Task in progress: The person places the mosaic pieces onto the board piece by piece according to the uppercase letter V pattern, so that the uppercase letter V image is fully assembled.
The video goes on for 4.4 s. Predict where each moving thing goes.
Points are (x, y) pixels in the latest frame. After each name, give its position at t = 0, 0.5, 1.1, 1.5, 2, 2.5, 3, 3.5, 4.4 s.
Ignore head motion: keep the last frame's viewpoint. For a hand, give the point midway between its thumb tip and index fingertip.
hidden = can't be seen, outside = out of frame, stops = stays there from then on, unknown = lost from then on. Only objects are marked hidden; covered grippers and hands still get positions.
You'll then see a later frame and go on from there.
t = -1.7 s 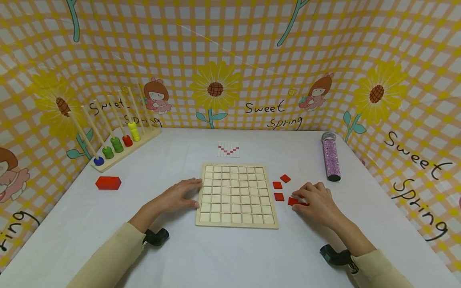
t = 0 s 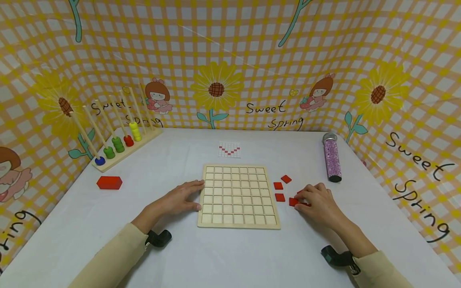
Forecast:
red square mosaic tile: (294, 202) (289, 199) (277, 196) (267, 194) (256, 194) (248, 196) (243, 202) (240, 205) (238, 208)
right hand: (306, 201) (302, 199) (290, 197) (281, 195) (270, 193) (261, 196) (257, 201) (253, 204) (251, 208)

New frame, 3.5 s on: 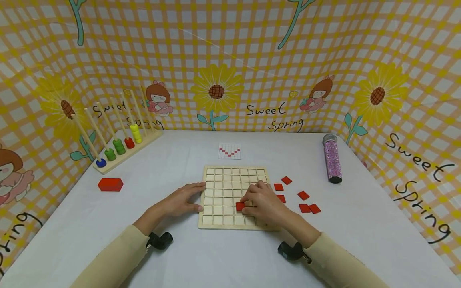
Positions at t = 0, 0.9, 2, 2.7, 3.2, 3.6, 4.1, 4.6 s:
right hand: (253, 206) (252, 209) (251, 209) (260, 202) (270, 198) (278, 197) (286, 197) (290, 198)

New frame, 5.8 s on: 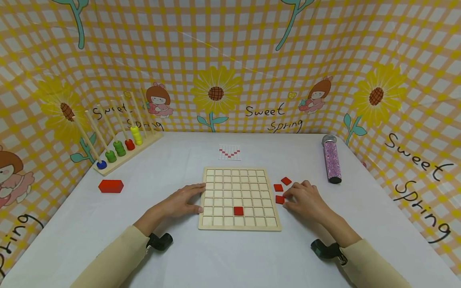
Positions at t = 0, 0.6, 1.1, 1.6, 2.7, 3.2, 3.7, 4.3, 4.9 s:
red square mosaic tile: (280, 200) (280, 200) (279, 197) (275, 195) (261, 193) (253, 195) (244, 196) (238, 196) (233, 198)
right hand: (295, 200) (296, 200) (294, 198) (292, 195) (277, 193) (268, 194) (260, 195) (254, 196) (249, 197)

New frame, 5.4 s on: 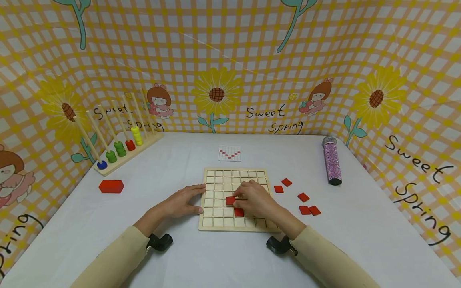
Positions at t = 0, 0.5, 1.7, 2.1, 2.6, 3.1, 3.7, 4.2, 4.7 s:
right hand: (246, 200) (244, 201) (244, 203) (247, 200) (257, 197) (268, 194) (278, 189) (284, 187) (288, 187)

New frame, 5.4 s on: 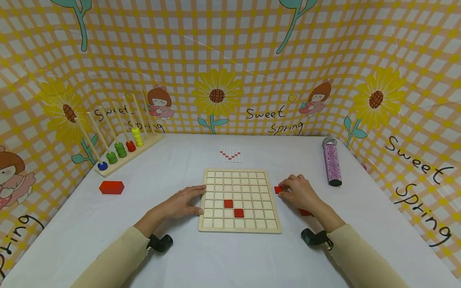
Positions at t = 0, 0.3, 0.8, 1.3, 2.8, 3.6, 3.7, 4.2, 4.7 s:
red square mosaic tile: (279, 190) (279, 190) (279, 190) (278, 189) (262, 188) (249, 191) (247, 191) (241, 191) (235, 190)
right hand: (291, 189) (291, 189) (291, 189) (290, 189) (275, 189) (262, 192) (260, 192) (254, 192) (248, 190)

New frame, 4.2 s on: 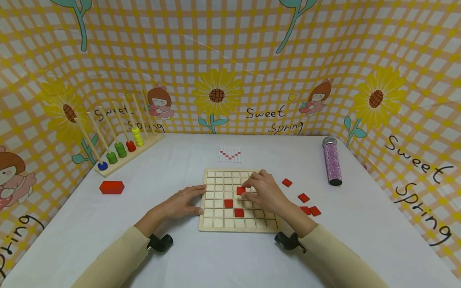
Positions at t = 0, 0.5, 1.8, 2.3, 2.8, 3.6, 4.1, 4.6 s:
red square mosaic tile: (241, 190) (235, 190) (221, 188) (220, 191) (219, 193) stops
right hand: (254, 192) (248, 190) (234, 189) (233, 191) stops

